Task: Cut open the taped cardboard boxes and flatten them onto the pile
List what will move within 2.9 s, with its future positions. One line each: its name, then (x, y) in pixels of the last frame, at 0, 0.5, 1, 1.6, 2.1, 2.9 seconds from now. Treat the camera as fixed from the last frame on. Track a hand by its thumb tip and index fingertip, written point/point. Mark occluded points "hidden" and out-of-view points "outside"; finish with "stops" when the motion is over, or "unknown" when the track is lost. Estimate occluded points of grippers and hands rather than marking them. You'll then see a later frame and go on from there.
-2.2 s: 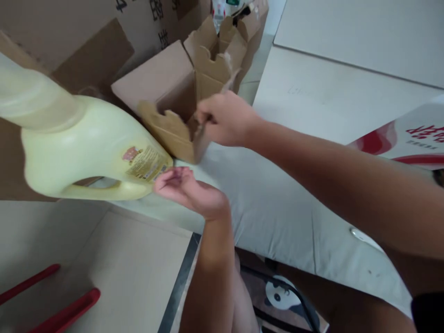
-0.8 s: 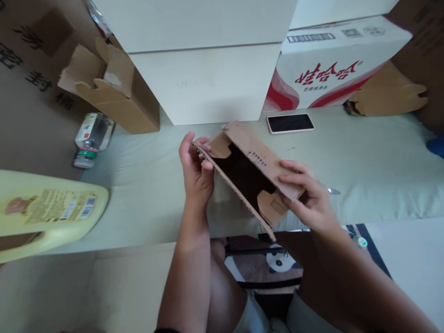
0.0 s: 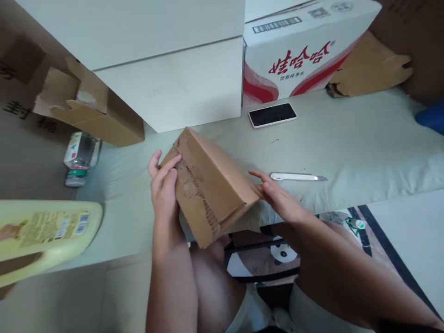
small brown cardboard box: (212, 185) (238, 163) (226, 186) (230, 194) (237, 194) (241, 196)
white utility knife: (297, 177) (297, 177) (297, 177) (287, 173) (310, 159) (261, 166)
left hand: (173, 169)/(177, 160) (198, 171)/(201, 162) (194, 166)/(192, 162) (198, 171)/(199, 159) (204, 174)/(205, 161) (207, 174)/(207, 161)
right hand: (261, 182)/(245, 174) (265, 188)/(255, 170) (249, 214)/(237, 198) (289, 178)/(289, 177) (268, 162)/(291, 170) (227, 171)/(226, 167)

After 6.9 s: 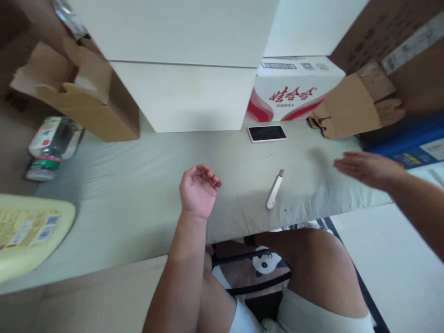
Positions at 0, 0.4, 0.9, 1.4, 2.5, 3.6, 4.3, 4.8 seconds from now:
small brown cardboard box: (83, 94) (83, 94) (161, 174) (226, 178) (213, 180) (209, 187) (210, 188) (217, 190)
white utility knife: (275, 190) (275, 190) (275, 190) (275, 190) (275, 190) hidden hidden (275, 200)
left hand: (198, 168)/(205, 171) (127, 180)/(133, 182) (41, 215)/(45, 202) (181, 159)/(166, 148) (167, 169)/(171, 174) (167, 167)/(166, 161) (167, 166)/(166, 161) (175, 167)/(173, 160)
right hand: (345, 151)/(348, 158) (157, 152)/(148, 148) (189, 194)/(182, 209) (259, 180)/(275, 148) (224, 209)/(211, 195) unknown

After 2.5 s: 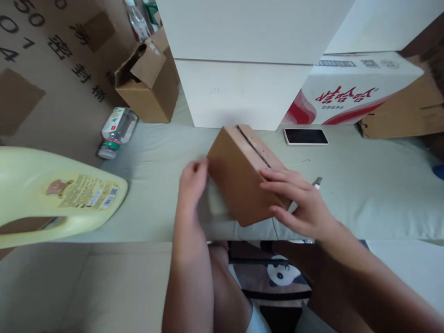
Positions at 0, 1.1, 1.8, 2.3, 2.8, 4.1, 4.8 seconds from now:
small brown cardboard box: (248, 176) (242, 181) (244, 183) (255, 185) (286, 176) (249, 155) outside
white utility knife: (316, 185) hidden hidden (314, 203) stops
left hand: (205, 159)/(208, 165) (208, 157)/(208, 151) (209, 156)/(208, 151) (215, 157)/(213, 151) (239, 174)/(241, 184) (195, 160)/(206, 165) (215, 156)/(220, 160)

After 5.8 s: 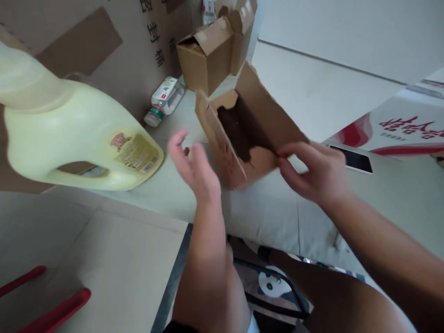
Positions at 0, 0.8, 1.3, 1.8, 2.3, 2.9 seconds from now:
small brown cardboard box: (246, 130) (261, 161) (329, 150) (306, 164) (314, 165) (318, 166)
white utility knife: (340, 241) (340, 241) (340, 241) (340, 241) (361, 220) (370, 209)
right hand: (278, 157)/(274, 157) (310, 203)/(288, 187) (403, 204)/(381, 204) (352, 198)/(343, 189) (363, 236)/(352, 217) (405, 239)/(372, 214)

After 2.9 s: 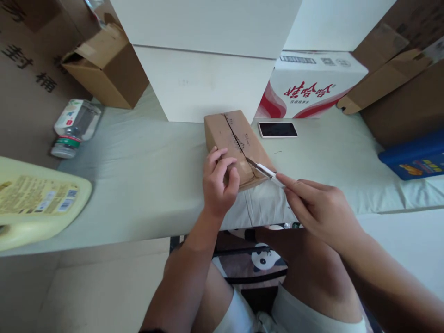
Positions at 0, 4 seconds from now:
small brown cardboard box: (237, 150) (368, 93)
white utility knife: (271, 175) (286, 189)
left hand: (234, 169)/(237, 162) (198, 151)/(205, 155)
right hand: (290, 190)/(273, 178) (293, 136)/(296, 132)

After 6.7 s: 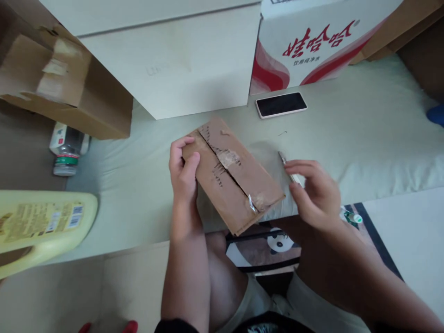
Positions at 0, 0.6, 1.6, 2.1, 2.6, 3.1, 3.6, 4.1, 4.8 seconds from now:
small brown cardboard box: (232, 176) (236, 171) (235, 166) (234, 165) (233, 166) (234, 167) (235, 167) (201, 155) (159, 142)
white utility knife: (291, 171) (316, 180) (328, 232) (312, 242) (320, 245) (329, 248) (315, 254) (334, 185) (271, 172)
left hand: (199, 149)/(193, 142) (205, 182)/(207, 164) (254, 214)/(261, 201) (255, 211)/(261, 204) (256, 211)/(261, 203) (255, 216)/(262, 204) (253, 212)/(257, 207) (208, 188)/(214, 188) (146, 163)/(143, 161)
right hand: (288, 184)/(279, 172) (316, 177)/(312, 165) (290, 217)/(274, 206) (275, 214)/(262, 207) unknown

